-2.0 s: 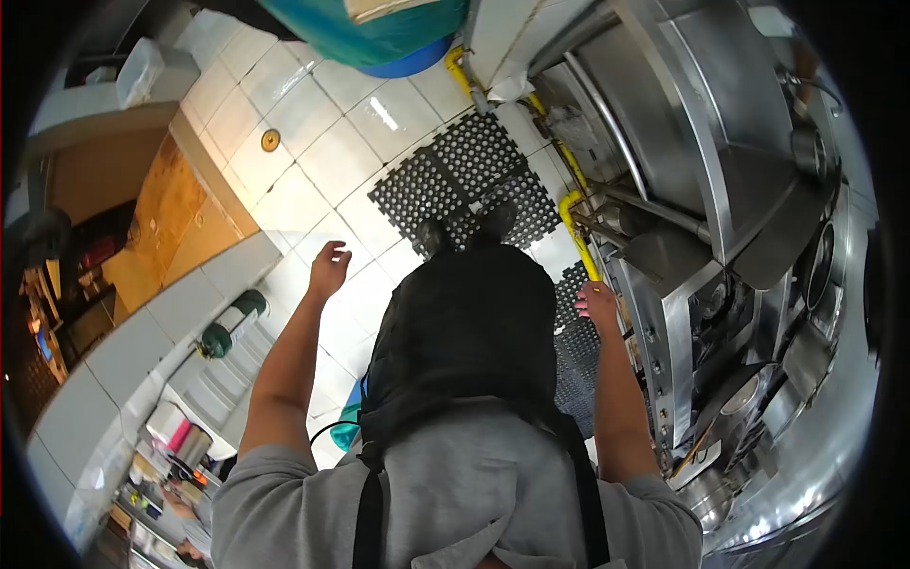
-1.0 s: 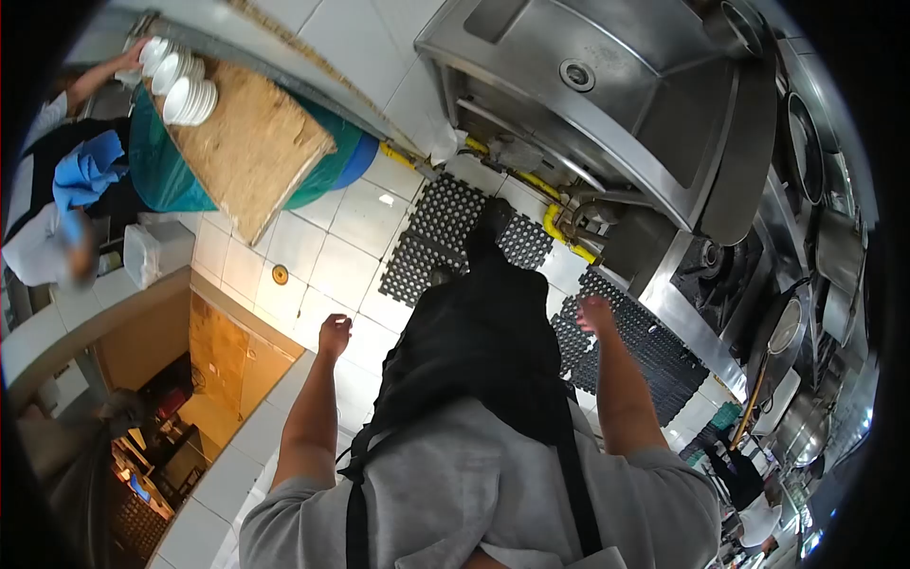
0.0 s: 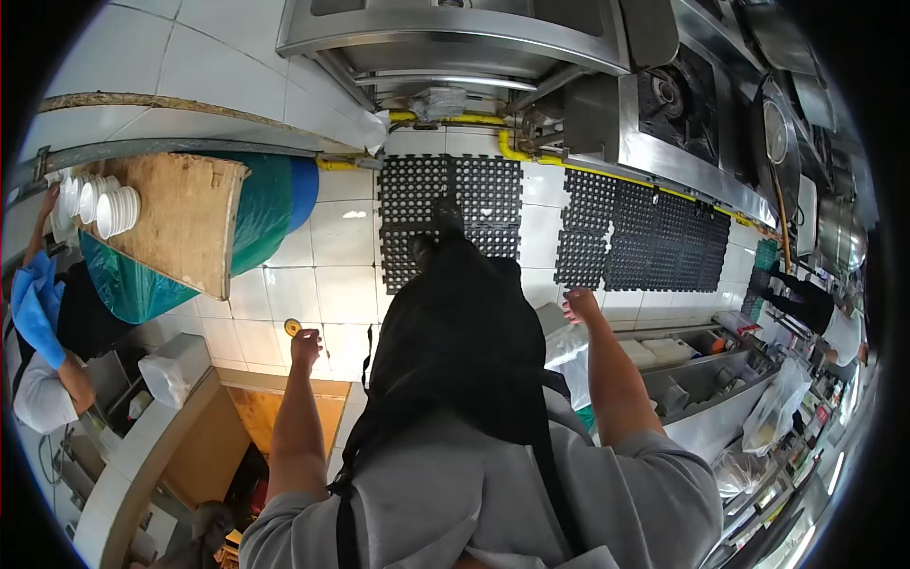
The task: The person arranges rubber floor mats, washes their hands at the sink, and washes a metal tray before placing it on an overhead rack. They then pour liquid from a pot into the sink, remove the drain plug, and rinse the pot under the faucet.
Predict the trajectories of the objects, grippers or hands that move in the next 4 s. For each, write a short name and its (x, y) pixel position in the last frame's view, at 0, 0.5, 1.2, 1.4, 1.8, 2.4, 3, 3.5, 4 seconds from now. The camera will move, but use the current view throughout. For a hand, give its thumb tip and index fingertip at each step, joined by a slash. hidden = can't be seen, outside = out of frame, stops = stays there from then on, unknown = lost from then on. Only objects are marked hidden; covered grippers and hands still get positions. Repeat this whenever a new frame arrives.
left hand: (317, 327)/(317, 328) (354, 298)/(354, 294) (364, 262)/(363, 259) (350, 282)/(347, 281) (361, 366)/(357, 365) (353, 402)/(352, 399) (351, 382)/(351, 379) (345, 401)/(344, 396) (364, 388)/(361, 384)
right hand: (564, 289)/(564, 293) (563, 276)/(561, 277) (591, 344)/(591, 342) (580, 355)/(580, 352) (599, 380)/(598, 375) (582, 388)/(582, 381) (568, 407)/(568, 405) (556, 374)/(557, 369) (570, 383)/(571, 379)

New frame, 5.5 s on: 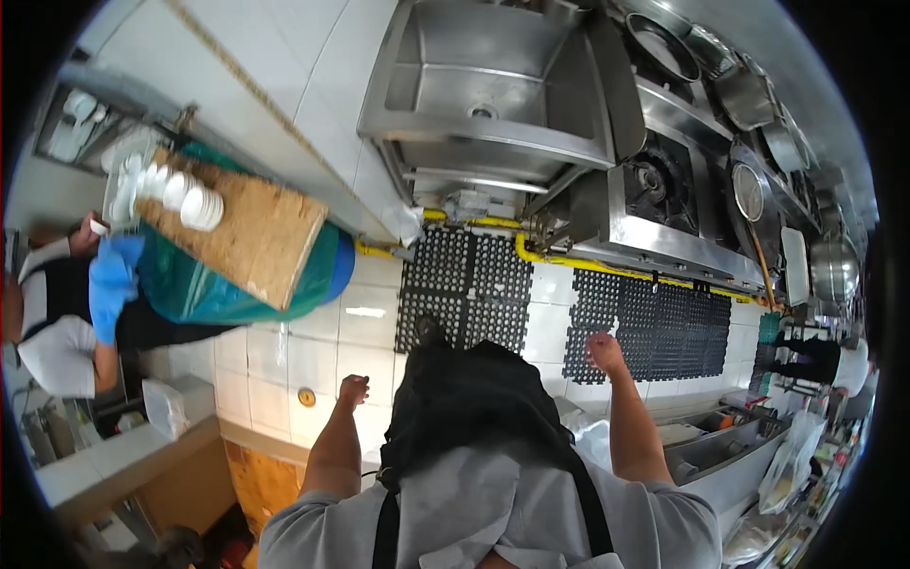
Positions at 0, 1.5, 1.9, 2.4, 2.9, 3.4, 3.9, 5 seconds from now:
left hand: (367, 373)/(366, 376) outside outside outside outside/(496, 5) (515, 1)/(511, 3) outside outside
right hand: (588, 339)/(588, 341) outside outside outside outside/(507, 1) outside outside outside

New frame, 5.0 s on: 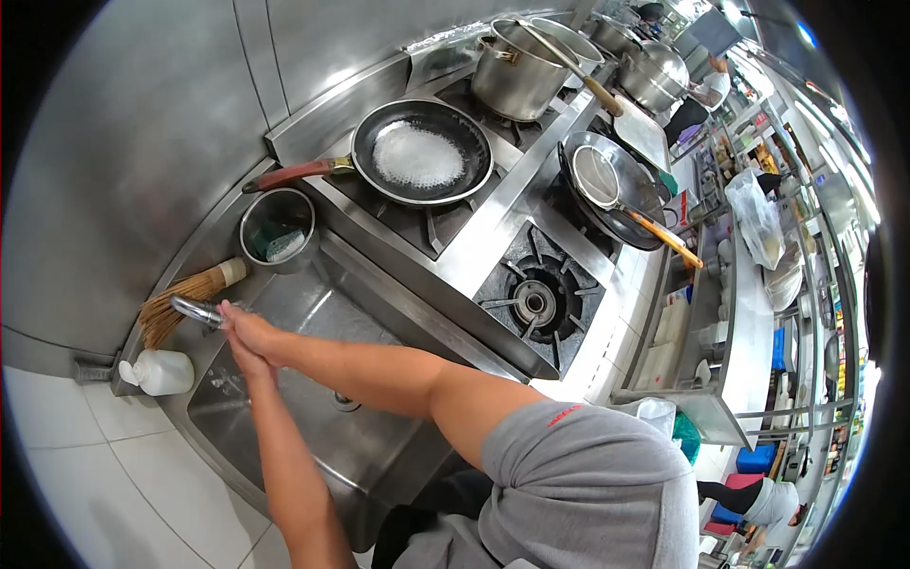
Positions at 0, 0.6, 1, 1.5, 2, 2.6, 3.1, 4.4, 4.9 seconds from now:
rectangular metal tray: (641, 132) (641, 132) (641, 132) (641, 132) (641, 132) (641, 132) (641, 132) (709, 228) (676, 197)
left hand: (218, 318)/(228, 299) (237, 281)/(249, 305) (283, 331)/(286, 347) (530, 381)/(523, 382) (648, 394)/(648, 379) (643, 308)/(634, 303) (616, 340)/(619, 341) (625, 390)/(619, 390) (625, 383)/(623, 382)
right hand: (231, 290)/(223, 315) (380, 428)/(376, 418) (572, 461)/(571, 458) (616, 508)/(614, 509) (667, 429)/(664, 428) (701, 296)/(696, 298) (679, 177)/(670, 179) (758, 236)/(749, 224) (748, 223)/(737, 208)

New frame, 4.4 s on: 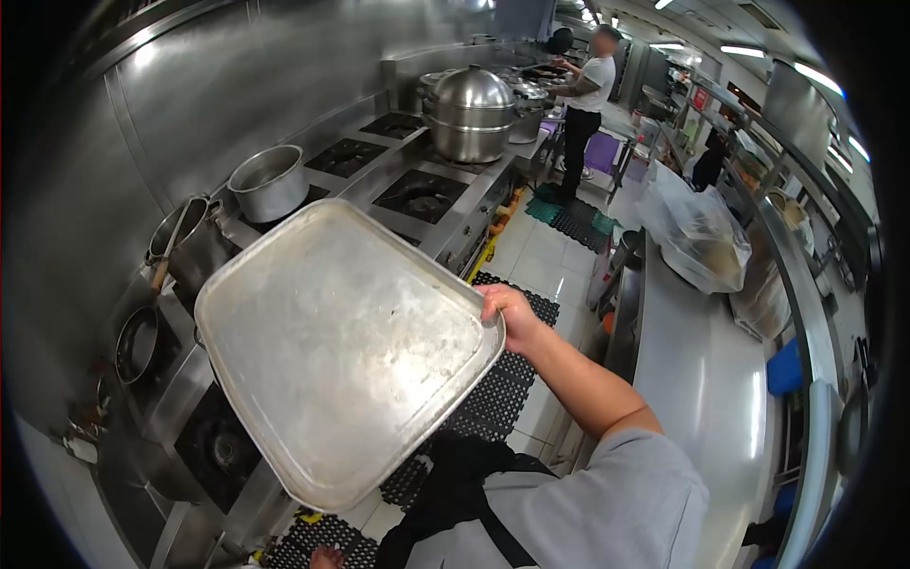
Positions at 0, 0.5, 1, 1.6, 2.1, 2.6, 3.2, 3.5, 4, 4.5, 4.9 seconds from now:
rectangular metal tray: (346, 349) (305, 322) (156, 422) (126, 522) (121, 535) (134, 560) outside outside outside outside outside
left hand: (322, 548)/(327, 546) (305, 540)/(311, 539) outside outside unknown
right hand: (488, 312)/(455, 299) (433, 301)/(411, 282) (216, 378)/(206, 381) (141, 507)/(135, 506) (124, 522)/(118, 517) outside outside outside outside outside outside

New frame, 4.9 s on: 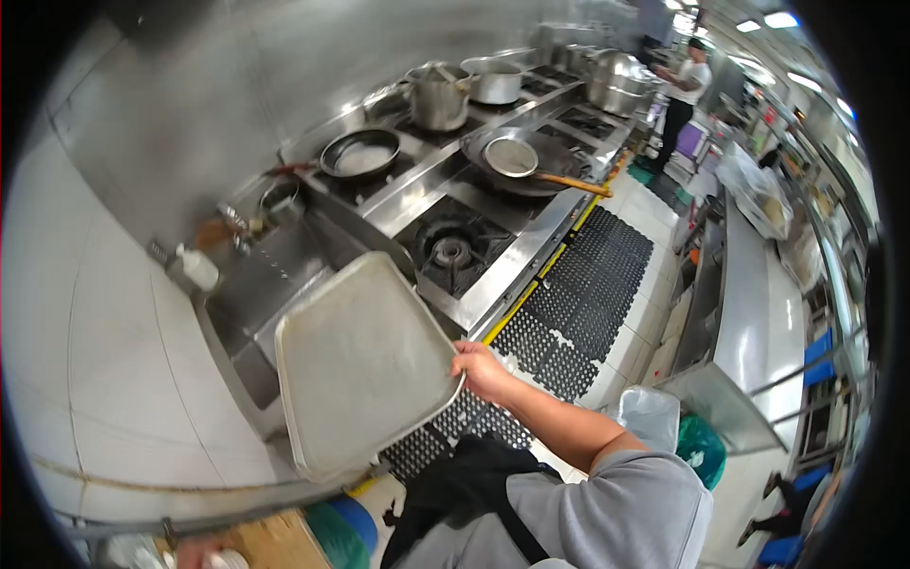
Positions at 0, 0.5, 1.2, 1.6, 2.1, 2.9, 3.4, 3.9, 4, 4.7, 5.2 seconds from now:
rectangular metal tray: (365, 366) (355, 320) (267, 291) (254, 300) (276, 308) (255, 302) (259, 289) (269, 268) (266, 260) (256, 264) (255, 295)
left hand: (195, 525)/(178, 513) (277, 389)/(313, 378) (262, 357)/(264, 341) (265, 355)/(264, 344) (239, 351)/(249, 346) (233, 326)/(225, 318) (223, 297)/(224, 295) (255, 270)/(255, 269) (253, 262)/(254, 259) (225, 281)/(227, 273) (209, 335)/(213, 334)
right hand: (452, 361)/(442, 353) (475, 320)/(452, 304) (318, 275)/(318, 248) (260, 296)/(251, 282) (294, 255)/(304, 246) (284, 278)/(299, 266) (240, 273)/(245, 271) (240, 234)/(240, 238) (238, 234)/(237, 239) (261, 304)/(250, 284) (293, 236)/(305, 239)

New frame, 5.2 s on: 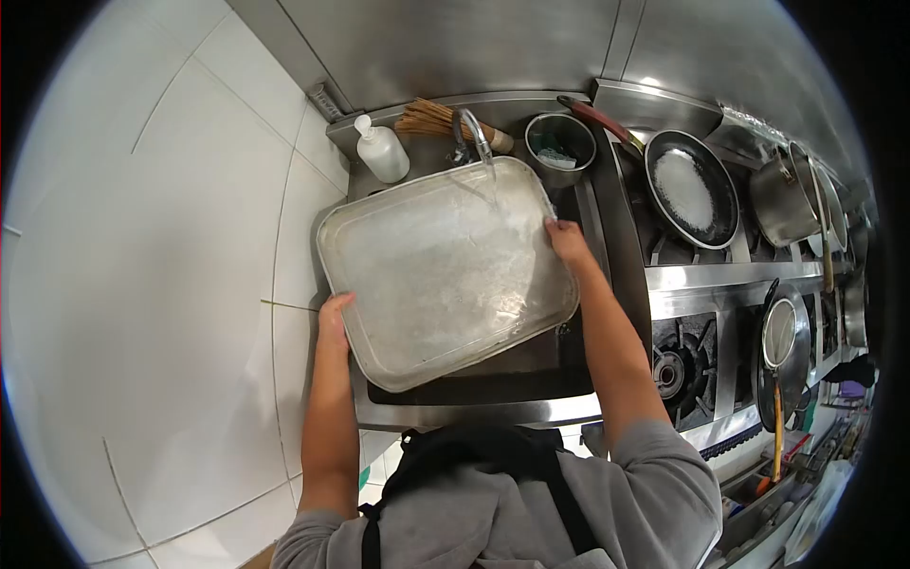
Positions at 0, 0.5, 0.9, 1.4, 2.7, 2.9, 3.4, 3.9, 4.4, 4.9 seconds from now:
rectangular metal tray: (448, 270) (516, 217) (536, 235) (475, 282) (428, 307) (475, 335) (493, 434) outside outside (481, 538)
left hand: (351, 296)/(357, 281) (446, 304)/(452, 304) (433, 282)/(442, 301) (370, 294)/(379, 309) (347, 384)/(343, 385) (376, 410)/(364, 410) (389, 534)/(375, 541) outside outside outside
right hand: (547, 218)/(555, 224) (621, 176)/(623, 188) (631, 227)/(626, 222) (595, 251)/(602, 264) (525, 272)/(523, 228) (548, 279)/(546, 265) (562, 355)/(567, 322) (603, 427)/(599, 414) (544, 531)/(544, 498) (517, 540)/(520, 532)

